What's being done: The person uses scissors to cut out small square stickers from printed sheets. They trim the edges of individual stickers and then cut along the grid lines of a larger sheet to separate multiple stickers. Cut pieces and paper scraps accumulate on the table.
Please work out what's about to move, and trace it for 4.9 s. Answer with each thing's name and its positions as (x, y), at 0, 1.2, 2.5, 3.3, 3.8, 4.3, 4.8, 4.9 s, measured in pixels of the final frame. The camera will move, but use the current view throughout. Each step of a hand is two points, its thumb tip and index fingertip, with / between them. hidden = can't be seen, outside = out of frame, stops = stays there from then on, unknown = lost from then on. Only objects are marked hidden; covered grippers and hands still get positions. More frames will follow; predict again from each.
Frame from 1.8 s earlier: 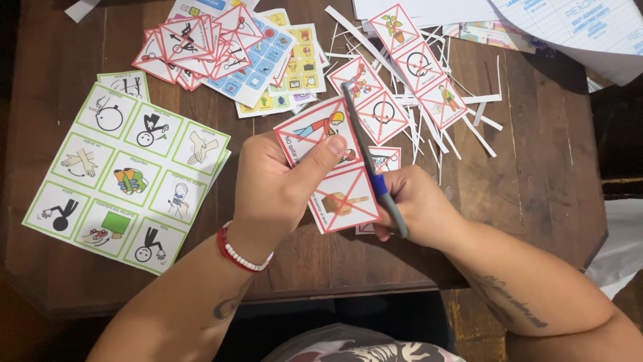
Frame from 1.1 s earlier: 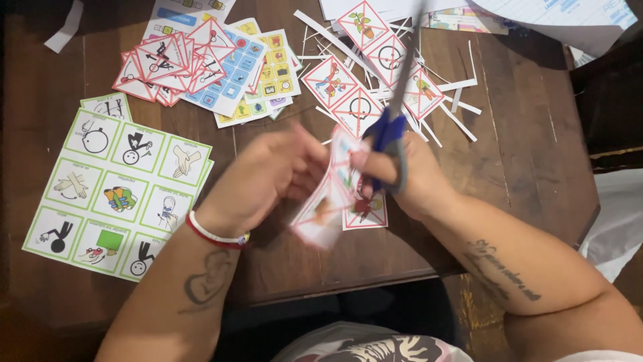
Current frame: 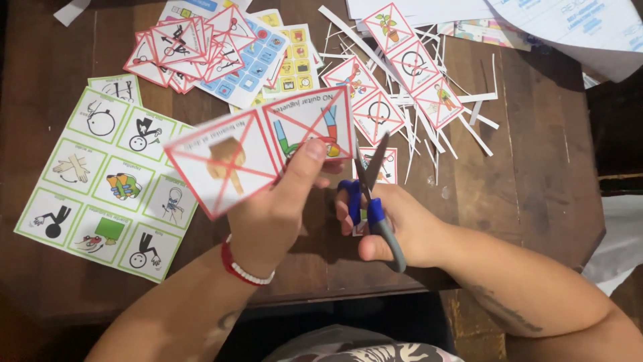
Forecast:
scissors with blue and gray handles: (366, 191) (370, 186) (373, 178) (419, 138) (415, 142) (414, 140) (355, 189) (355, 189)
red-bordered two-sticker strip with finger and children pictures: (264, 144) (292, 160) (287, 162) (303, 152) (332, 110) (327, 139) (274, 117) (274, 117)
left hand: (319, 145)/(331, 146) (338, 154)/(347, 170) (334, 151)/(337, 159) (349, 159)/(351, 143) (345, 149)/(334, 160) (339, 148)/(340, 160) (301, 128)/(264, 178) (301, 126)/(265, 178)
right hand: (367, 251)/(352, 228) (358, 240)/(357, 223) (345, 230)/(361, 231) (386, 181)/(377, 182) (364, 178)/(367, 188) (368, 181)/(366, 187) (366, 252)/(344, 237) (362, 252)/(347, 238)

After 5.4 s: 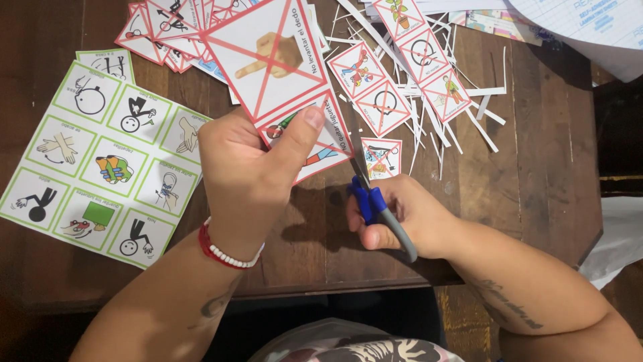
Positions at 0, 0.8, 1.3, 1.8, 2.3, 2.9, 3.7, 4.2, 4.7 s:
red-bordered two-sticker strip with finger and children pictures: (285, 98) (276, 91) (278, 91) (274, 91) (275, 92) (277, 94) (293, 102) (291, 107) (300, 123)
left hand: (316, 109)/(287, 157) (306, 104)/(288, 151) (308, 107)/(304, 140) (305, 108)/(304, 133) (306, 109)/(306, 134) (307, 108)/(284, 158) (322, 118)/(306, 162) (309, 115)/(292, 158) (318, 121)/(319, 141)
right hand: (368, 241)/(359, 231) (372, 247)/(366, 236) (367, 244)/(366, 232) (357, 240)/(370, 233) (354, 236)/(372, 236) (350, 229)/(371, 235) (350, 225)/(373, 234) (351, 226)/(371, 234) (349, 230)/(373, 238)

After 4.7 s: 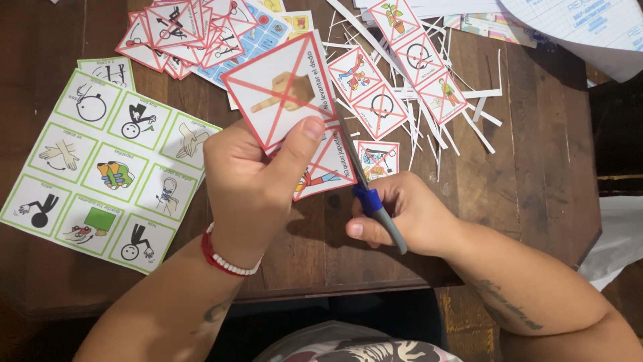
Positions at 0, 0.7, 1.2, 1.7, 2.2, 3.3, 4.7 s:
scissors with blue and gray handles: (361, 178) (365, 174) (373, 171) (375, 171) (381, 164) (383, 166) (418, 123)
red-bordered two-sticker strip with finger and children pictures: (295, 125) (306, 131) (321, 140) (323, 142) (341, 157) (343, 164) (344, 164)
left hand: (313, 122)/(315, 142) (322, 128)/(294, 181) (337, 140)/(316, 180) (340, 141)/(320, 182) (356, 155)/(349, 187) (360, 160)/(352, 191) (361, 162)/(357, 177)
right hand: (346, 229)/(370, 237) (345, 221)/(373, 238) (349, 219)/(365, 228) (349, 216)/(364, 227) (358, 219)/(362, 217) (355, 219)/(359, 220) (379, 160)/(378, 177)

